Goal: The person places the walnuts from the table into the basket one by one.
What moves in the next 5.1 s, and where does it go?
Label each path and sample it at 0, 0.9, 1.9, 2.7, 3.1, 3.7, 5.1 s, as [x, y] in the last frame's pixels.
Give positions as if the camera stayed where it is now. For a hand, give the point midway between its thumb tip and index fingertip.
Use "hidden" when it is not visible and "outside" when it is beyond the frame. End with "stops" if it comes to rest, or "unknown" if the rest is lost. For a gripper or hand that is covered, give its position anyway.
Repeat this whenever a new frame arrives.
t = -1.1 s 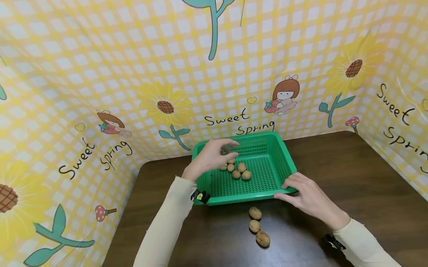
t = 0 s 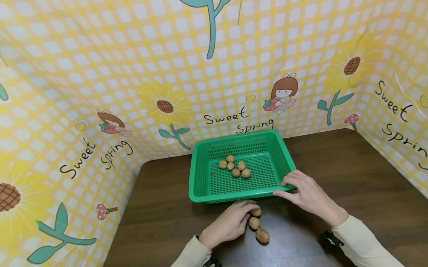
light brown walnut: [255, 211] [258, 215] [256, 187] [242, 147] [238, 154] [237, 161] [239, 163]
left hand: [247, 210] [253, 212] [250, 185] [237, 146] [232, 153] [233, 162] [255, 223]

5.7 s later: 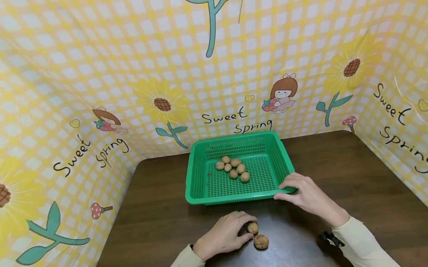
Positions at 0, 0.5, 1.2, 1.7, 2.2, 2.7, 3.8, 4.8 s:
light brown walnut: [253, 228] [254, 226] [251, 195] [232, 156] [224, 158] [221, 171] [224, 175] [224, 175]
left hand: [248, 226] [250, 225] [247, 195] [228, 156] [218, 156] [217, 169] [213, 152] [247, 227]

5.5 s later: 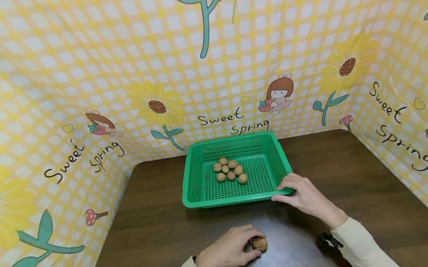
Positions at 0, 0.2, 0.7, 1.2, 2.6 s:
darker brown walnut: [259, 244] [260, 244] [256, 231] [247, 191] [229, 155]
left hand: [256, 244] [256, 243] [252, 229] [242, 190] [223, 155]

